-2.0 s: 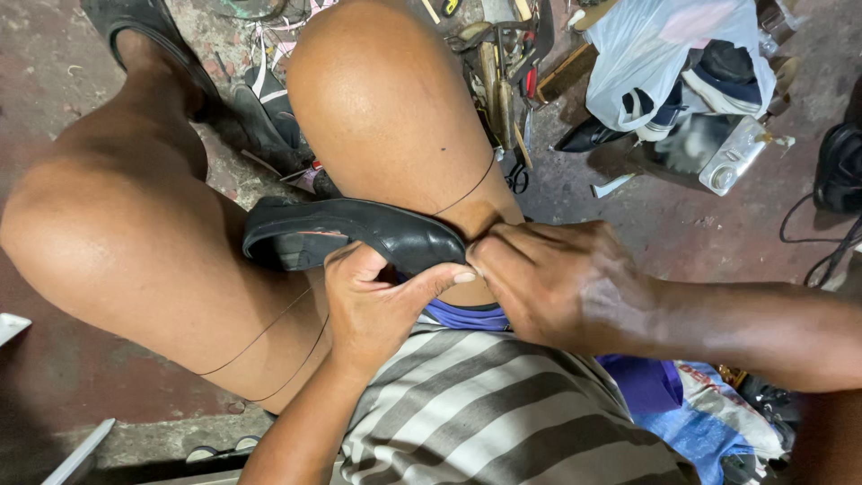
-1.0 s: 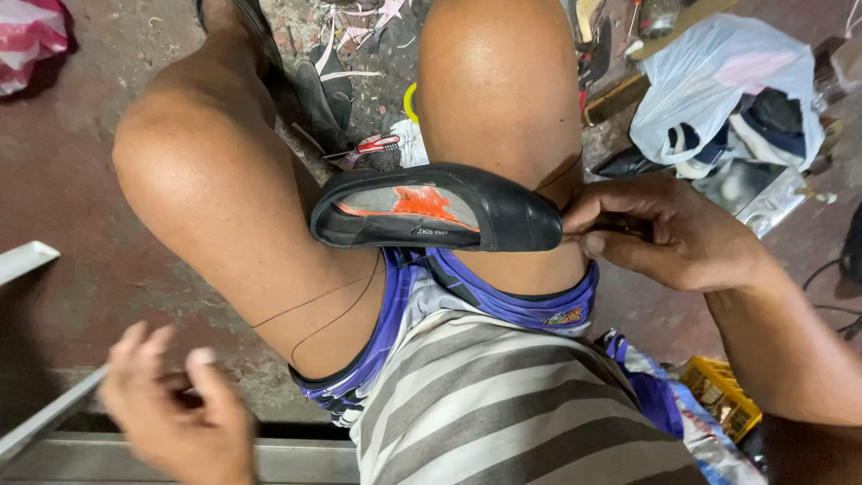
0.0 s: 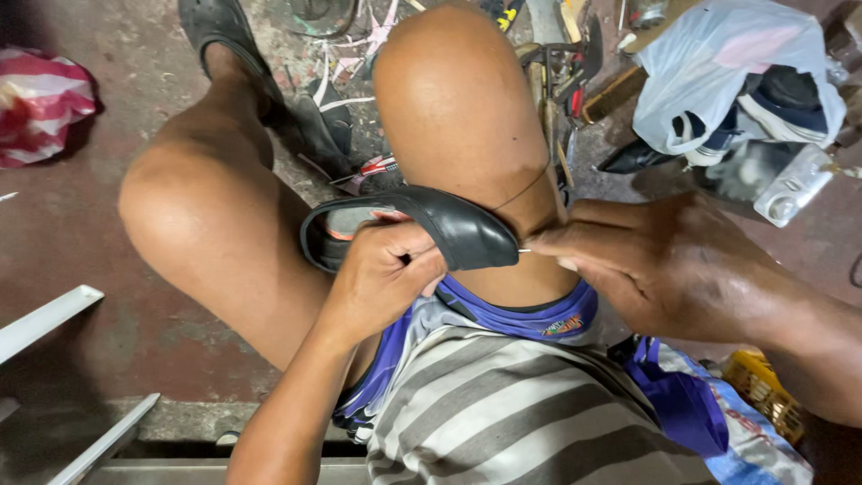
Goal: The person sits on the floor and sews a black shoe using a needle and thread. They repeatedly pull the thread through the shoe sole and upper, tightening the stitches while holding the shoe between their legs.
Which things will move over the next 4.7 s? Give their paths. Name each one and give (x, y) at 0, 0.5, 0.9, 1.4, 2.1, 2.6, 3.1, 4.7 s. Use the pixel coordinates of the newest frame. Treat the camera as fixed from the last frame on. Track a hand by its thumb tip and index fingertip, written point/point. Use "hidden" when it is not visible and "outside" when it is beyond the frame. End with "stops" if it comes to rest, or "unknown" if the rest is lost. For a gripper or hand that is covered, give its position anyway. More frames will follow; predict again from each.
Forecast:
black flat shoe with orange and gray insole: (411, 220) (404, 219) (398, 215) (398, 209) (408, 219) (442, 209) stops
sewing awl with brass handle: (529, 251) (518, 253) (506, 250) (500, 238) (558, 236) (613, 253) (563, 252) hidden
long black sewing thread: (523, 191) (520, 191) (516, 189) (514, 180) (518, 181) (535, 239) (561, 177) (529, 282)
left hand: (448, 248)/(451, 260) (455, 253)/(447, 273) (448, 252)/(440, 272) (430, 247)/(437, 257) (433, 253)/(429, 270) (508, 300)/(492, 277) (475, 256)/(472, 235) (570, 301)/(548, 166)
right hand: (573, 267)/(548, 246) (575, 291)/(539, 247) (552, 284)/(527, 253) (536, 272)/(512, 244) (529, 268)/(611, 238) (570, 286)/(641, 251) (514, 282)/(520, 238) (685, 204)/(677, 162)

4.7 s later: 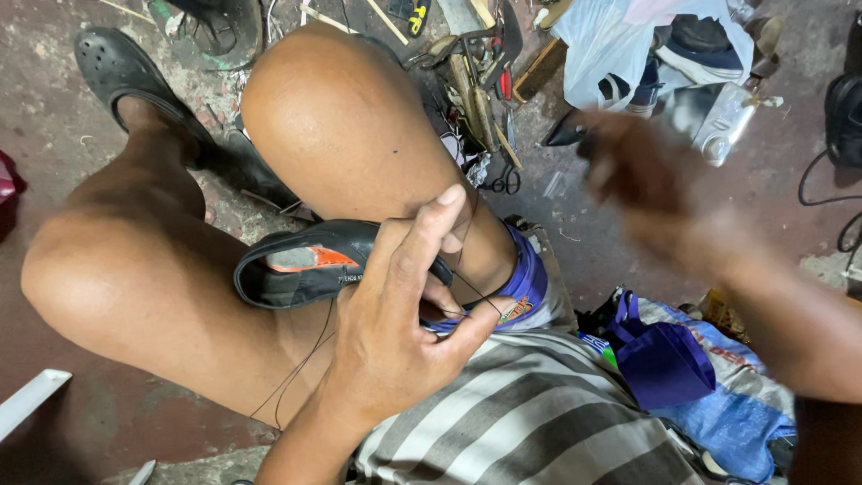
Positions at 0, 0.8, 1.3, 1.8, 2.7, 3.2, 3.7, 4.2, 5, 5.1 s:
black flat shoe with orange and gray insole: (339, 261) (337, 278) (342, 263) (356, 253) (342, 256) (349, 252) (330, 276) (296, 332) (298, 316) (292, 309)
sewing awl with brass handle: hidden (496, 265) (497, 255) (492, 262) (526, 243) (494, 217) (484, 287) (498, 245) (361, 358) (372, 342)
long black sewing thread: (474, 291) (338, 324) (271, 346) (248, 357) (465, 276) (242, 351) (231, 363) (455, 223) stops
left hand: (509, 305)/(448, 185) (353, 362)/(323, 386) (149, 395)/(149, 392) (383, 286)/(355, 307) (361, 296)/(361, 282) (388, 298)/(384, 287) (400, 339)/(388, 303) (270, 388)/(311, 256) (335, 366)/(336, 280) (353, 350)/(340, 283)
right hand: (626, 179)/(610, 139) (451, 305)/(445, 233) (453, 281)/(449, 222) (444, 299)/(435, 223) (499, 262)/(506, 269) (470, 226)/(481, 253) (496, 252)/(469, 284) (519, 256)/(497, 233) (426, 361)/(370, 350) (442, 351)/(382, 335)

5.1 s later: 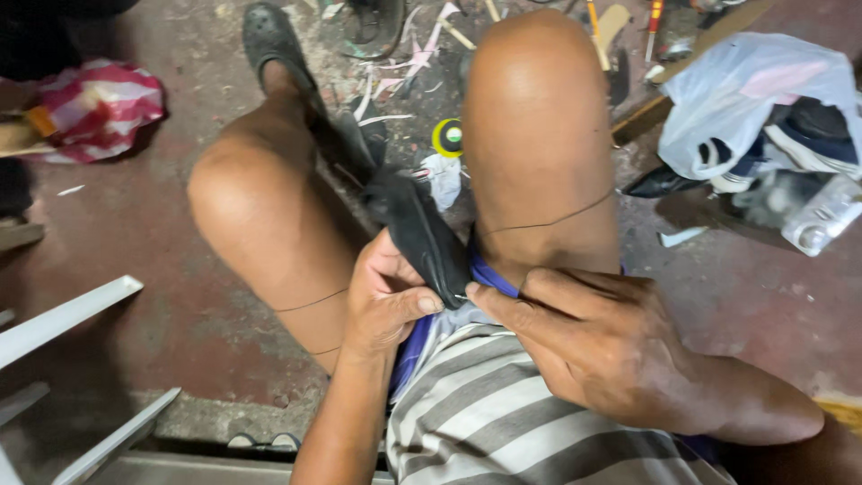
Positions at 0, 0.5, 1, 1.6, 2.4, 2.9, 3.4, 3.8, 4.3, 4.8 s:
black flat shoe with orange and gray insole: (420, 238) (440, 220) (438, 214) (438, 215) (445, 226) (447, 224) (440, 224) (438, 215) (453, 218) (446, 219)
sewing awl with brass handle: (465, 298) (531, 264) (532, 260) (534, 256) (612, 246) (624, 252) (620, 258) (546, 260) (559, 262) hidden
long black sewing thread: (552, 222) (552, 222) (552, 222) (552, 222) (387, 299) (314, 315) (324, 306) (553, 220) (475, 251) (464, 251)
left hand: (440, 303)/(439, 245) (512, 284)/(500, 266) (520, 270)/(509, 253) (522, 265)/(511, 248) (327, 303)/(338, 313) (417, 313)/(396, 286) (433, 251)/(447, 246) (468, 257)/(466, 264) (498, 263)/(487, 271) (477, 262)/(451, 260)
right hand: (525, 326)/(481, 291) (582, 298)/(540, 263) (576, 280)/(543, 252) (559, 268)/(548, 255) (577, 252)/(570, 248) (594, 264)/(579, 250) (590, 266)/(568, 255) (593, 279)/(562, 253) (590, 281)/(572, 255) (599, 285)/(580, 262)

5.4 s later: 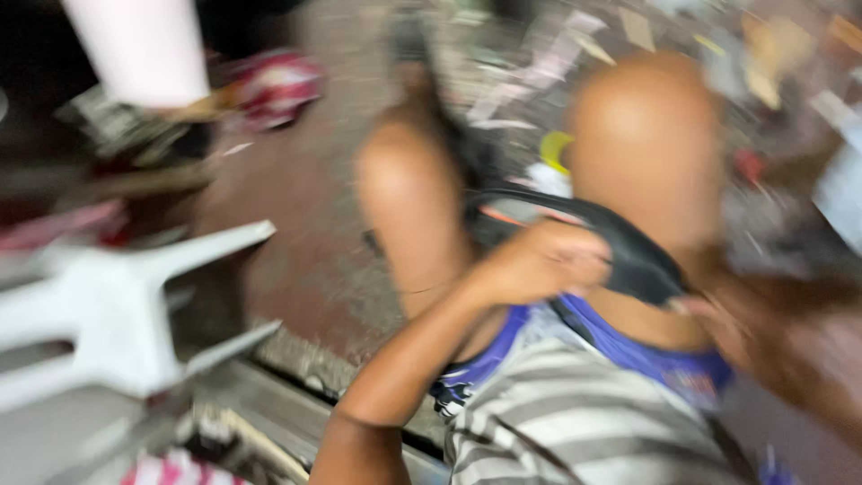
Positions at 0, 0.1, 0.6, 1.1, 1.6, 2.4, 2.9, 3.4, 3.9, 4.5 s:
black flat shoe with orange and gray insole: (582, 236) (567, 233) (553, 226) stops
sewing awl with brass handle: hidden hidden (704, 280) (686, 317) (713, 301) hidden hidden (714, 310) (718, 322) (723, 337)
long black sewing thread: (574, 258) (578, 258) (662, 282) (674, 235) (652, 244) (434, 290) (464, 276) (436, 281) (676, 270) (669, 317)
left hand: (592, 272)/(577, 280) (596, 266)/(580, 277) (552, 267)/(548, 249) (647, 293)/(655, 283) (590, 271)/(597, 241) (630, 286)/(657, 252) (692, 340)/(755, 276) (688, 354)/(733, 240) (680, 341)/(718, 219) (604, 310)/(630, 262)
right hand: (630, 284)/(650, 273) (615, 267)/(638, 256) (731, 281)/(766, 297) (677, 333)/(681, 306) (678, 318)/(678, 318) (728, 326)/(706, 332) (630, 278)/(637, 267) (693, 305)/(698, 286) outside (684, 360)/(687, 280)

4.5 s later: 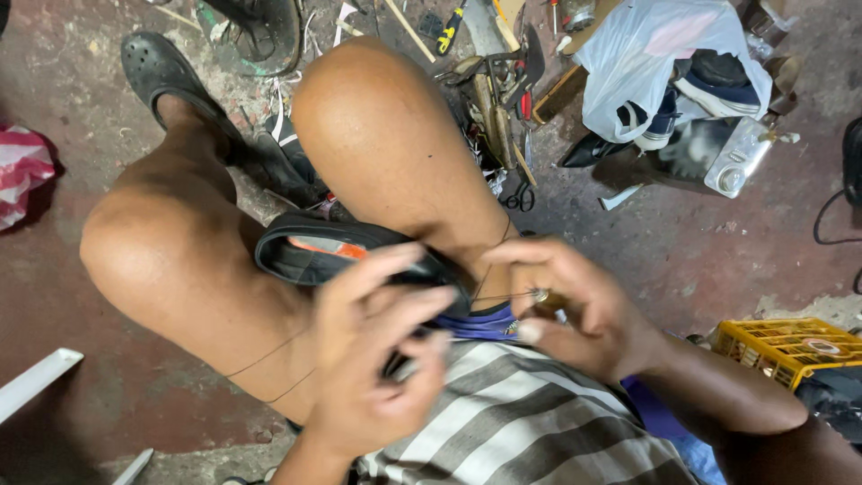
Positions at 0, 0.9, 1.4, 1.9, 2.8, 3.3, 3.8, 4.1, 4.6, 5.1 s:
black flat shoe with orange and gray insole: (357, 256) (371, 267) (388, 255) (369, 254) (368, 249) (370, 248) (335, 266) (311, 285) (311, 287) (319, 273)
sewing awl with brass handle: (540, 295) (513, 273) (525, 272) (533, 301) (520, 277) (496, 249) (516, 242) (586, 207) (377, 351) (405, 306)
long black sewing thread: (496, 294) (277, 344) (269, 337) (477, 307) (500, 228) (270, 346) (481, 284) (473, 219) stops
left hand: (425, 328)/(418, 280) (179, 369)/(178, 368) (402, 285)/(398, 279) (408, 286)/(362, 305) (407, 296)/(409, 275) (405, 298)/(406, 289) (336, 337)/(371, 241) (287, 356)/(335, 227) (309, 384)/(331, 237) (328, 360)/(334, 236)
right hand: (520, 330)/(495, 254) (473, 300)/(468, 244) (482, 301)/(475, 243) (482, 355)/(481, 238) (526, 258)/(521, 276) (495, 253)/(503, 280) (515, 250)/(495, 252) (561, 213)/(544, 180) (414, 366)/(352, 369) (433, 366)/(367, 350)

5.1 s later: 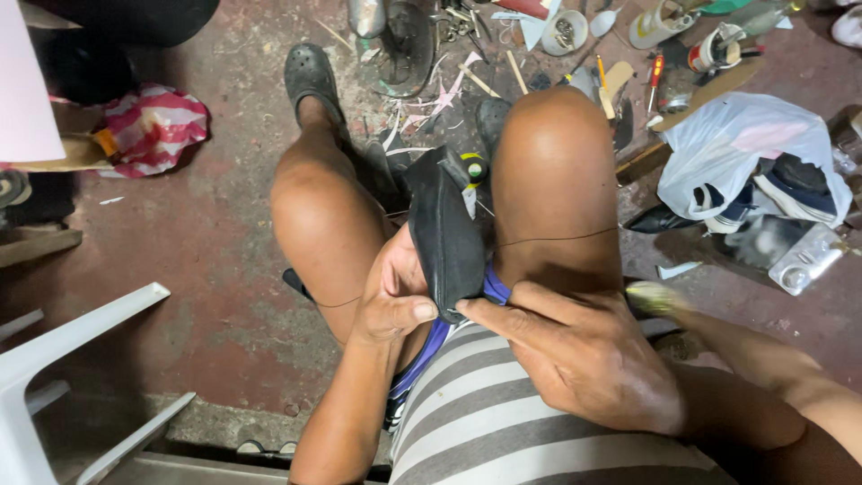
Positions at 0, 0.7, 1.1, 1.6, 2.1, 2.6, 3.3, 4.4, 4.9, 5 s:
black flat shoe with orange and gray insole: (447, 232) (436, 208) (432, 188) (435, 181) (435, 187) (435, 185) (442, 216) (439, 202) stops
sewing awl with brass handle: (504, 285) (534, 256) (529, 236) (536, 231) (537, 233) (533, 238) (563, 246) (549, 241) (539, 243) (539, 243)
long black sewing thread: (559, 238) (559, 238) (559, 238) (559, 238) (559, 238) (559, 238) (398, 306) (343, 276) (548, 233) (547, 233)
left hand: (430, 308)/(454, 212) (521, 272)/(505, 254) (522, 241)/(507, 223) (527, 239)/(508, 220) (527, 244)/(508, 224) (527, 243)/(507, 225) (350, 266)/(352, 260) (460, 230)/(467, 224) (477, 241)/(467, 244) (476, 242)/(470, 244)
right hand: (518, 341)/(473, 304) (570, 277)/(540, 252) (561, 260)/(534, 234) (562, 258)/(540, 236) (554, 251)/(539, 238) (557, 261)/(546, 252) (577, 253)/(567, 245) (573, 249)/(556, 235) (587, 263)/(553, 236) (587, 264)/(551, 237)

